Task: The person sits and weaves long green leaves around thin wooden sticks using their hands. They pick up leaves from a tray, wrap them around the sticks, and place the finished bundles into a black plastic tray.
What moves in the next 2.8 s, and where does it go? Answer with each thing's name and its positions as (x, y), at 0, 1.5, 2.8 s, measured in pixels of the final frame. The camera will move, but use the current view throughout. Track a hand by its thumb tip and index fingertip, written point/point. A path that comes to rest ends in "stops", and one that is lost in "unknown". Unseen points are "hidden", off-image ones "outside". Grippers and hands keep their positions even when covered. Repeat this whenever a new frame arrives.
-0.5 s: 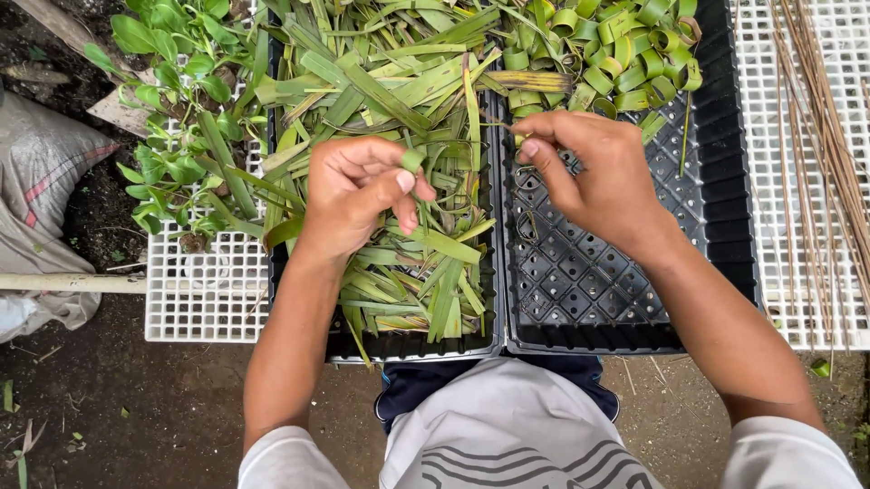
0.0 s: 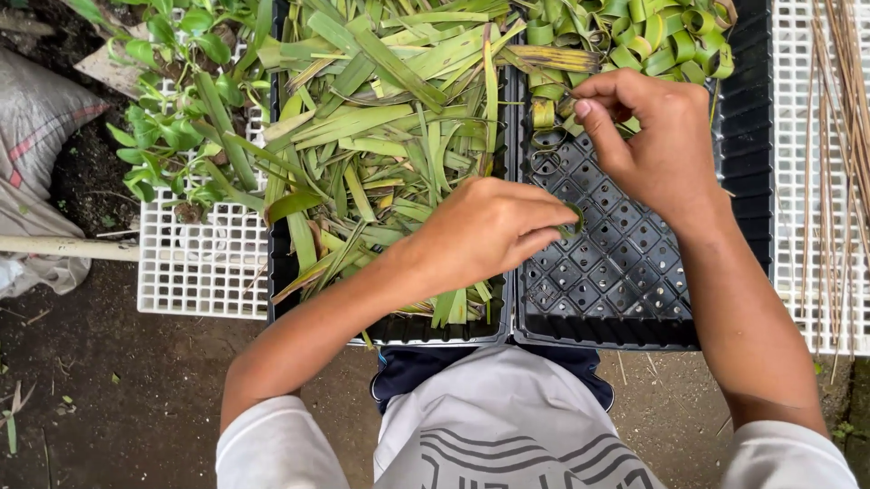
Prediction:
small rolled green leaf ring: (572, 221) (547, 299) (547, 299)
left hand: (556, 239)/(578, 221) (324, 258)/(356, 249) (479, 150)/(486, 134)
right hand: (582, 101)/(579, 96) (573, 225)/(570, 199) (492, 208)/(483, 217)

